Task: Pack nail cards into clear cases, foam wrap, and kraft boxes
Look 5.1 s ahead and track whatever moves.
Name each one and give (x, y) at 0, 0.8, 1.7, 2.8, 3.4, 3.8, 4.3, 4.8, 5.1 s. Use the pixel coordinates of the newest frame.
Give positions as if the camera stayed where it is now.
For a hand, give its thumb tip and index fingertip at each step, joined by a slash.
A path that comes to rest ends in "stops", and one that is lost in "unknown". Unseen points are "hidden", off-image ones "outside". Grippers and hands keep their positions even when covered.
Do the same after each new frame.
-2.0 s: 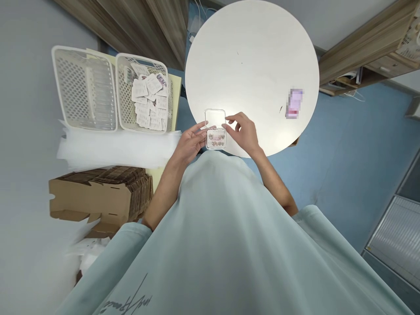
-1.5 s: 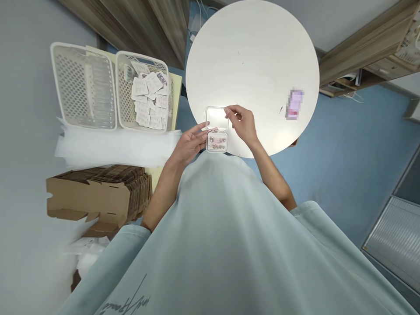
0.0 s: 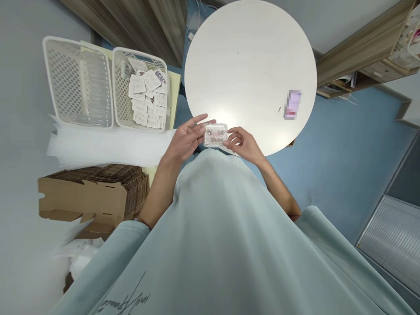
clear plastic case with nail card: (215, 135) (222, 128) (214, 131) stops
left hand: (209, 126)/(209, 116) (217, 136)/(213, 125) unknown
right hand: (221, 143)/(226, 135) (223, 137)/(227, 140) (216, 135)/(219, 137) (192, 145)/(190, 142) (163, 144)/(162, 142) (156, 148)/(161, 148) (160, 147)/(164, 148) (160, 145)/(155, 137) (138, 134)/(143, 135)

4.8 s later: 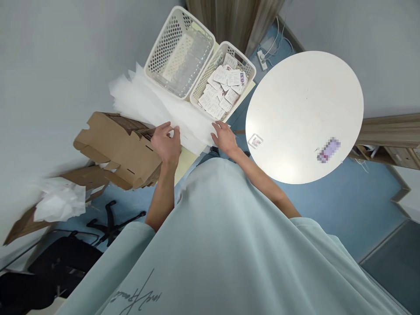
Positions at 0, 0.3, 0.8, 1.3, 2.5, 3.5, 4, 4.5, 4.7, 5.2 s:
white foam wrap sheet: (164, 109) (175, 108) (262, 116) (293, 126) (289, 137) (296, 131) (297, 140) (302, 141) (296, 138) (285, 135)
left hand: (179, 125)/(177, 125) (200, 125)/(193, 117) (274, 163)/(276, 163) (286, 142)/(277, 141) (274, 136)/(268, 137) (285, 150)/(285, 150) (283, 141)/(276, 141) (294, 139)/(286, 146) (287, 142)/(280, 142) (262, 143)/(262, 135)
right hand: (213, 133)/(211, 124) (219, 120)/(214, 120) (273, 134)/(271, 138) (298, 143)/(287, 148) (297, 150)/(290, 152) (292, 138)/(283, 142) (309, 144)/(296, 145) (311, 142)/(298, 144) (306, 146)/(297, 149) (291, 144)/(288, 150)

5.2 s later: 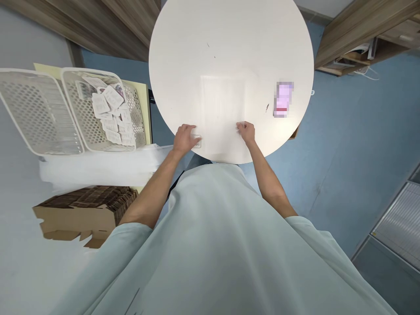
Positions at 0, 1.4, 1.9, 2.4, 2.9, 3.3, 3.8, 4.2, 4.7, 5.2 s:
clear plastic case with nail card: (196, 141) (219, 136) (219, 137) (215, 136) hidden hidden hidden hidden hidden hidden
white foam wrap sheet: (222, 114) (232, 117) (233, 118) (223, 113) (217, 114) (216, 113) (216, 113) (216, 112) (212, 114) (210, 112)
left hand: (201, 139)/(197, 131) (216, 143)/(219, 130) (217, 144)/(219, 130) (210, 128)/(213, 133) (208, 136)/(209, 135) (209, 136)/(209, 138) (218, 143)/(222, 135) (217, 152)/(222, 136) (215, 148)/(220, 136) (215, 135)/(211, 133)
right hand: (235, 120)/(237, 127) (240, 141)/(241, 142) (242, 141)/(242, 145) (217, 139)/(217, 142) (221, 140)/(221, 141) (222, 137)/(223, 139) (221, 137)/(223, 140) (221, 137)/(223, 140) (230, 143)/(220, 134) (219, 132)/(220, 132)

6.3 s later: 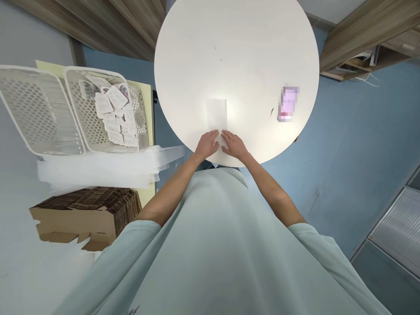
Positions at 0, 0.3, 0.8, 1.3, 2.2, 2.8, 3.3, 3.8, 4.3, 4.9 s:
white foam wrap sheet: (217, 123) (217, 128) (218, 123) (217, 123) (219, 130) (220, 130) (189, 124) stops
left hand: (217, 142)/(220, 132) (219, 143)/(215, 137) (214, 132)/(213, 133) (218, 136)/(220, 124) (214, 133)/(210, 136) (217, 139)/(213, 133) (186, 131)/(185, 129) (182, 132)/(181, 126) (167, 168)/(167, 160) (117, 216)/(116, 208)
right hand: (223, 146)/(219, 135) (221, 144)/(221, 138) (225, 129)/(226, 127) (223, 139)/(218, 125) (226, 128)/(223, 127) (225, 136)/(227, 135) (197, 130)/(198, 127) (202, 132)/(200, 127) (208, 142)/(207, 139) (171, 168)/(172, 164)

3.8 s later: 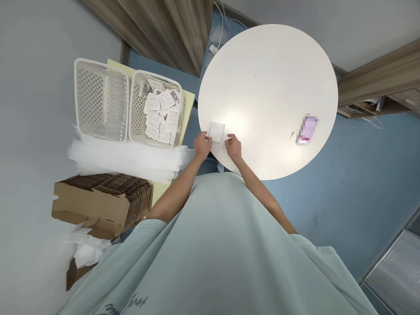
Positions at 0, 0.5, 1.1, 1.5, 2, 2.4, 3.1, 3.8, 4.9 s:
kraft cardboard folding box: (91, 207) (91, 207) (91, 207) (91, 207) (91, 208) (88, 209) (6, 222) (248, 133) (253, 135)
left hand: (210, 138)/(210, 133) (195, 168)/(195, 161) (137, 205)/(138, 197) (131, 210)/(131, 207) (125, 208)/(133, 204) (123, 211)/(131, 206) (45, 271)/(47, 255) (244, 162)/(256, 158) (232, 155)/(237, 152)
right hand: (228, 141)/(226, 136) (233, 151)/(232, 148) (201, 169)/(201, 165) (156, 196)/(155, 193) (143, 203)/(135, 198) (145, 202)/(148, 199) (45, 257)/(100, 219) (277, 154)/(275, 162) (258, 144)/(265, 129)

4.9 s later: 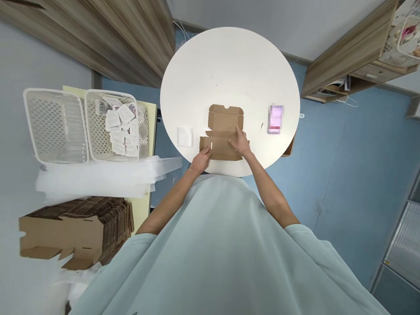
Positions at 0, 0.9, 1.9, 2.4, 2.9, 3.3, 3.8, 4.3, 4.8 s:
kraft cardboard folding box: (224, 134) (225, 139) (226, 136) (226, 137) (225, 137) (226, 141) stops
right hand: (230, 141)/(235, 125) (228, 164)/(233, 140) (229, 158)/(231, 135) (228, 162)/(231, 136) (228, 161)/(231, 137) (245, 154)/(247, 150) (238, 157)/(236, 156) (235, 150)/(233, 154) (234, 152)/(234, 156)

